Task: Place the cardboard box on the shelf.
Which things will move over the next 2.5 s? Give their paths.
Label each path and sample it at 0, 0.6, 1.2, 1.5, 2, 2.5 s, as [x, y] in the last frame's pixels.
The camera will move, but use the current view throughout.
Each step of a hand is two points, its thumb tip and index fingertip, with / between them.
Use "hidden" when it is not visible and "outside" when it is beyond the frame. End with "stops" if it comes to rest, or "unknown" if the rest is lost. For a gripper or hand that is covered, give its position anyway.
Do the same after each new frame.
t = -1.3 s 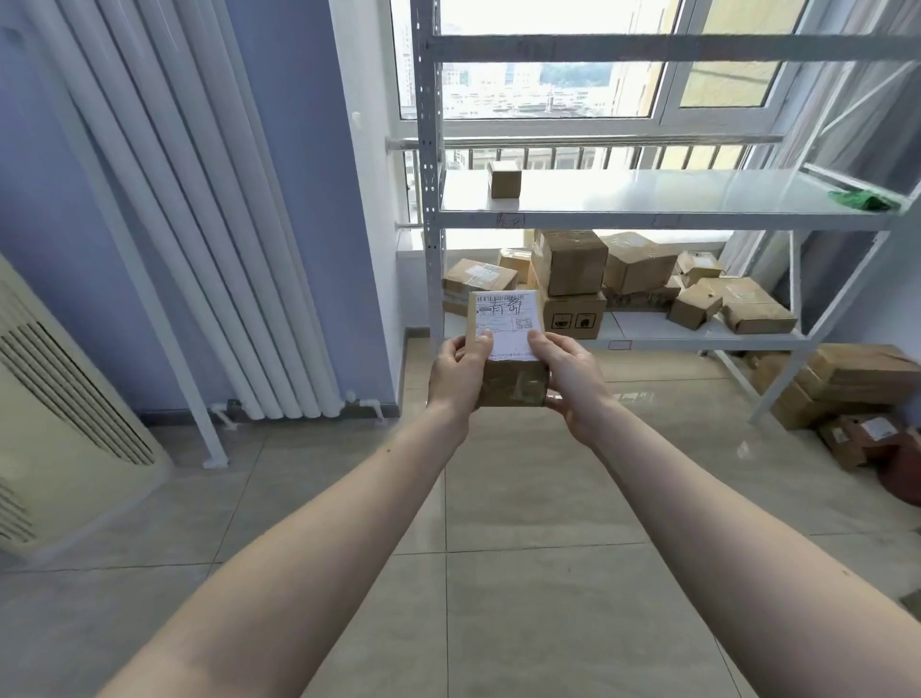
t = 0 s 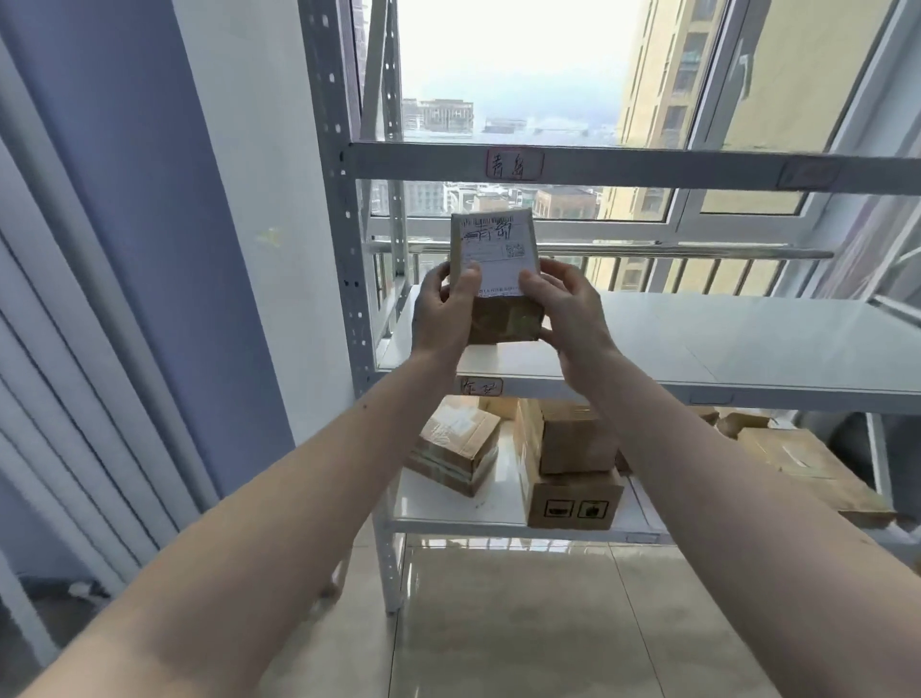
cardboard box with white shipping label: [497, 275] [508, 125] [519, 98] [514, 106] [511, 112] [506, 113]
left hand: [475, 268]/[467, 265] [500, 112]/[460, 103] [510, 102]/[505, 94] [506, 118]/[499, 101] [504, 136]/[488, 114] [492, 132]/[482, 120]
right hand: [518, 274]/[529, 266] [508, 153]/[522, 116] [523, 91]/[533, 95] [517, 93]/[528, 104] [512, 126]/[522, 116] [504, 128]/[518, 124]

